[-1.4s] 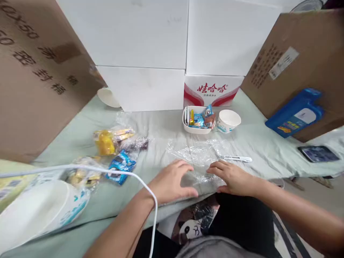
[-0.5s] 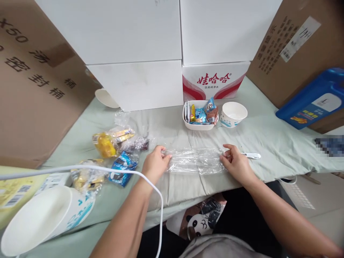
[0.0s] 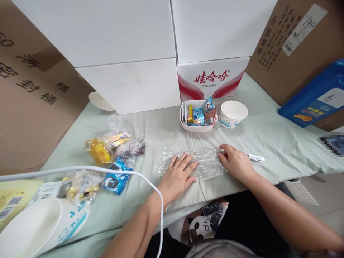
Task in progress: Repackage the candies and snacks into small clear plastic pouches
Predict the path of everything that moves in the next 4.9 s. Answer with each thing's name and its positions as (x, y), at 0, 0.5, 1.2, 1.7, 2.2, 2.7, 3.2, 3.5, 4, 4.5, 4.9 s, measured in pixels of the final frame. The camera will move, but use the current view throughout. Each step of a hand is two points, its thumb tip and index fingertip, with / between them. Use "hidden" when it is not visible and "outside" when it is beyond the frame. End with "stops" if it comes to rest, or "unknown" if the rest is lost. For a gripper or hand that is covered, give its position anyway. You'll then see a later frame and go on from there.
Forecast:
clear plastic wrap sheet: (195, 163) (201, 162) (197, 165) (198, 163) (198, 157) (200, 157) (221, 185) (207, 163) (209, 161) (205, 163) (206, 163)
left hand: (195, 177)/(198, 163) (197, 178)/(198, 161) (166, 160)/(165, 153) (183, 186)/(184, 181) (169, 159)/(170, 160) (171, 155)/(170, 150) (216, 198)/(223, 186) (213, 194)/(218, 182) (213, 191)/(216, 182) (202, 179)/(210, 170) (206, 178)/(206, 172)
right hand: (221, 153)/(219, 148) (227, 153)/(223, 148) (227, 155)/(223, 147) (224, 170)/(220, 159) (230, 155)/(227, 154) (229, 153)/(230, 149) (238, 196)/(231, 194) (221, 164)/(214, 160) (202, 155)/(204, 152) (205, 151)/(205, 144) (209, 182)/(203, 174)

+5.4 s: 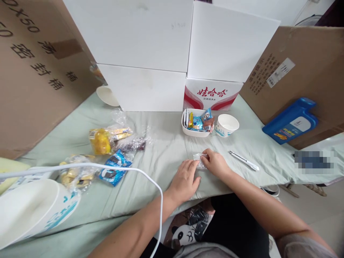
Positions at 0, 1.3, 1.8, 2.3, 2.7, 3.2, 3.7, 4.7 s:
clear plastic wrap sheet: (199, 161) (225, 131) hidden hidden hidden hidden hidden hidden
clear plastic wrap sheet: (134, 145) (134, 145) (134, 145) (132, 146) (178, 153) (200, 165) (211, 166) (203, 166)
dark brown snack packet: (135, 146) (135, 146) (135, 146) (134, 147) (178, 153) (200, 165) (210, 166) (203, 166)
left hand: (197, 176)/(201, 163) (196, 177)/(199, 176) (199, 177)/(199, 174) (200, 181)/(201, 170) (171, 157)/(172, 147) (199, 174)/(203, 167) (200, 177)/(208, 169) (197, 173)/(198, 173)
right hand: (202, 157)/(202, 155) (228, 133)/(224, 130) (220, 114)/(219, 113) (152, 148)/(137, 143) (196, 150)/(186, 155) (204, 164)/(196, 160) (224, 174)/(223, 160) (217, 171)/(209, 166)

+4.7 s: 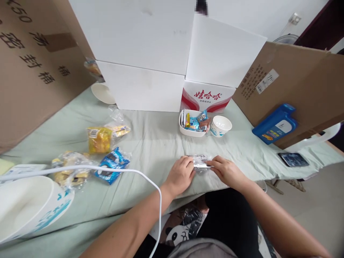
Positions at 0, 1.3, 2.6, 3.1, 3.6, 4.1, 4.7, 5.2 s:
clear plastic wrap sheet: (200, 163) (186, 158) (193, 166) (201, 157) (199, 167) (189, 170) (194, 166) (197, 166)
dark brown snack packet: (200, 163) (194, 159) (200, 121) (197, 124) stops
left hand: (194, 170)/(195, 170) (199, 174)/(199, 175) (186, 174)/(183, 160) (188, 169)/(184, 159) (187, 164)/(187, 160) (181, 171)/(180, 151) (186, 172)/(187, 165) (181, 172)/(181, 173)
right hand: (213, 168)/(206, 164) (203, 165)/(198, 159) (201, 125)/(202, 118) outside/(50, 257) unknown

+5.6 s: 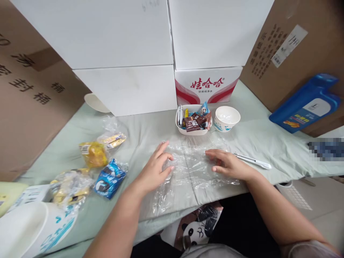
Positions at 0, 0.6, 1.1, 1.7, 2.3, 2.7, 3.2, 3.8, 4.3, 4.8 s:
clear plastic wrap sheet: (191, 172) (195, 173) (195, 175) (191, 169) (194, 168) (193, 168) (190, 168) (190, 164) (189, 163) (193, 162)
left hand: (171, 164)/(171, 162) (174, 204)/(178, 180) (172, 190)/(167, 195) (163, 165)/(159, 172) (192, 185)/(192, 162) unknown
right hand: (214, 170)/(205, 154) (234, 176)/(213, 155) (227, 175)/(227, 175) (216, 154)/(215, 146) (217, 152)/(215, 145) (203, 181)/(198, 155) (213, 191)/(212, 176) (223, 168)/(221, 168) (217, 157)/(215, 155) (219, 156)/(221, 158)

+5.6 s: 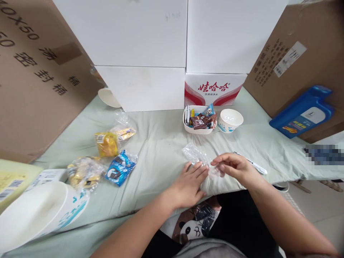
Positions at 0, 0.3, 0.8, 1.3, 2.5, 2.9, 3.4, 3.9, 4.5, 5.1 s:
clear plastic wrap sheet: (203, 161) (200, 157) (197, 155) (193, 154) (191, 165) (191, 161) (190, 161) (185, 160) (227, 119) (227, 116)
left hand: (207, 194)/(212, 174) (208, 194)/(211, 172) (208, 194)/(208, 172) (195, 170)/(197, 159) (187, 155)/(193, 155) (191, 162)/(190, 152) (196, 165)/(189, 149) (183, 152)/(181, 153) (191, 159)/(189, 156) (181, 160)/(183, 159)
right hand: (219, 166)/(213, 162) (192, 147)/(192, 145) (202, 139)/(199, 134) (196, 158)/(191, 158) (194, 164)/(194, 163) (194, 157)/(200, 163) (194, 158)/(193, 157) (186, 176)/(184, 166) (229, 120)/(226, 120) (226, 118)/(224, 120)

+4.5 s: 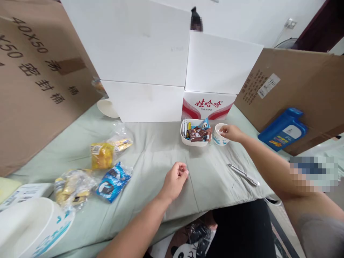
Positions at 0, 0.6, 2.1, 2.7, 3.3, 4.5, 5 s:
blue snack packet in clear wrap: (113, 182) (113, 182) (189, 173) (193, 177) (195, 173) (189, 172) (191, 173)
left hand: (189, 171)/(186, 168) (178, 173)/(180, 171) (184, 178)/(185, 176) (185, 179)/(192, 172) (189, 179)/(192, 162) (176, 187)/(183, 181) (186, 189)/(187, 159)
right hand: (223, 134)/(220, 133) (220, 131)/(218, 133) (199, 176)/(190, 174) (192, 182)/(190, 170) (196, 182)/(197, 165) (213, 177)/(214, 175) (205, 175)/(205, 173)

